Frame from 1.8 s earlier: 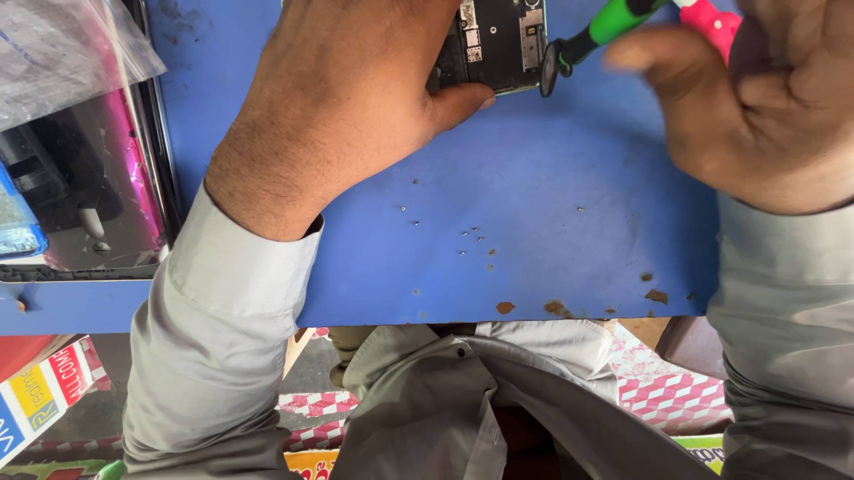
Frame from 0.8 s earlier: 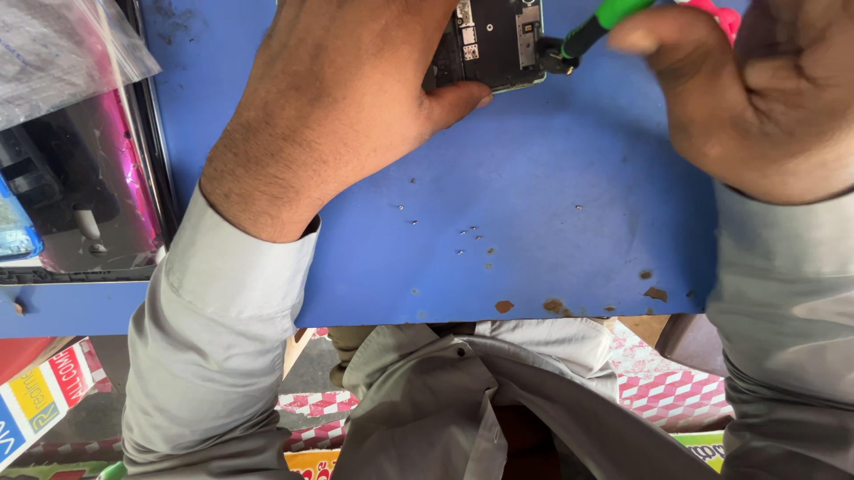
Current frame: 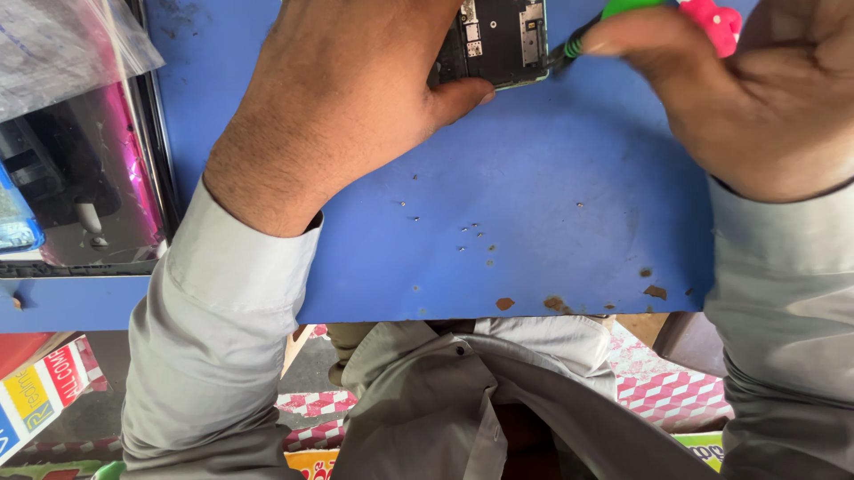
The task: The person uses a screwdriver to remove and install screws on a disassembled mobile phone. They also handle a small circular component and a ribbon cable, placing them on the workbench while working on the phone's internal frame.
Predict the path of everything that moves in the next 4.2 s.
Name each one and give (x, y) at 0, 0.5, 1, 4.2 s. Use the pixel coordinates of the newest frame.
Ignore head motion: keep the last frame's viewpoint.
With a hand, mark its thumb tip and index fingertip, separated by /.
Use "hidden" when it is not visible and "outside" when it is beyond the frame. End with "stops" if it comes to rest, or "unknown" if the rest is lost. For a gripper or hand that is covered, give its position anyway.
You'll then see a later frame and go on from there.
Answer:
green and black screwdriver with round magnet: (617, 11) (623, 12) (632, 13) outside
right hand: (634, 46)/outside (633, 51)/outside (624, 66)/outside outside

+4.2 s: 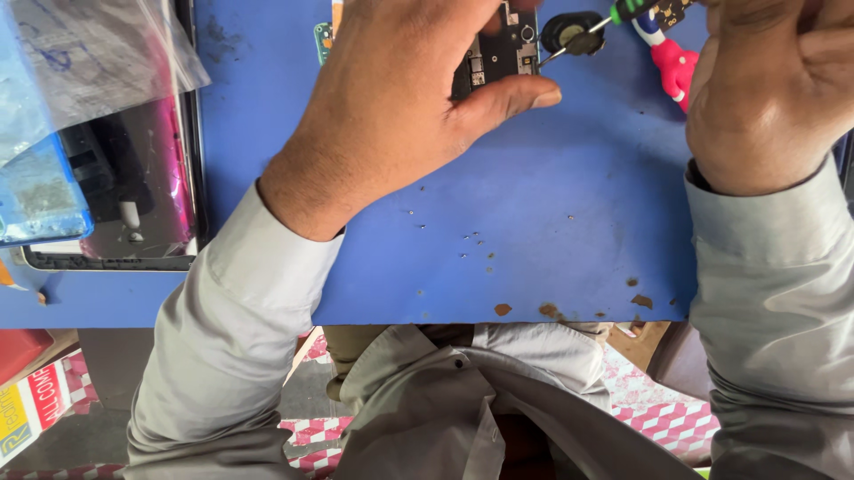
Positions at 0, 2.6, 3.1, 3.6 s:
green and black screwdriver with round magnet: (624, 11) hidden hidden (631, 37)

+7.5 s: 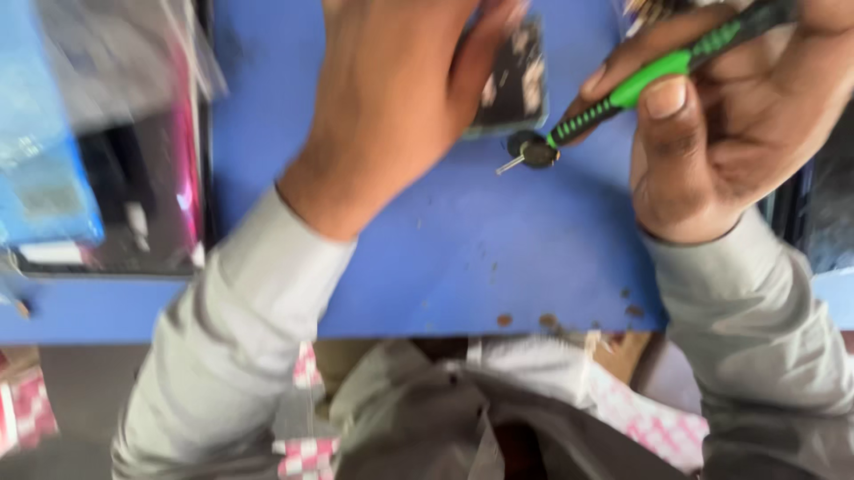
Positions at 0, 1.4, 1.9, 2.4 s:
green and black screwdriver with round magnet: (647, 80) (649, 48) (645, 51) (645, 55)
left hand: (493, 19)/(489, 5) (559, 112)/(552, 100) (549, 102)/(533, 106) (540, 97)/(527, 103)
right hand: (656, 72)/outside (734, 42)/(781, 9) (727, 50)/(757, 24) (728, 58)/(747, 35)

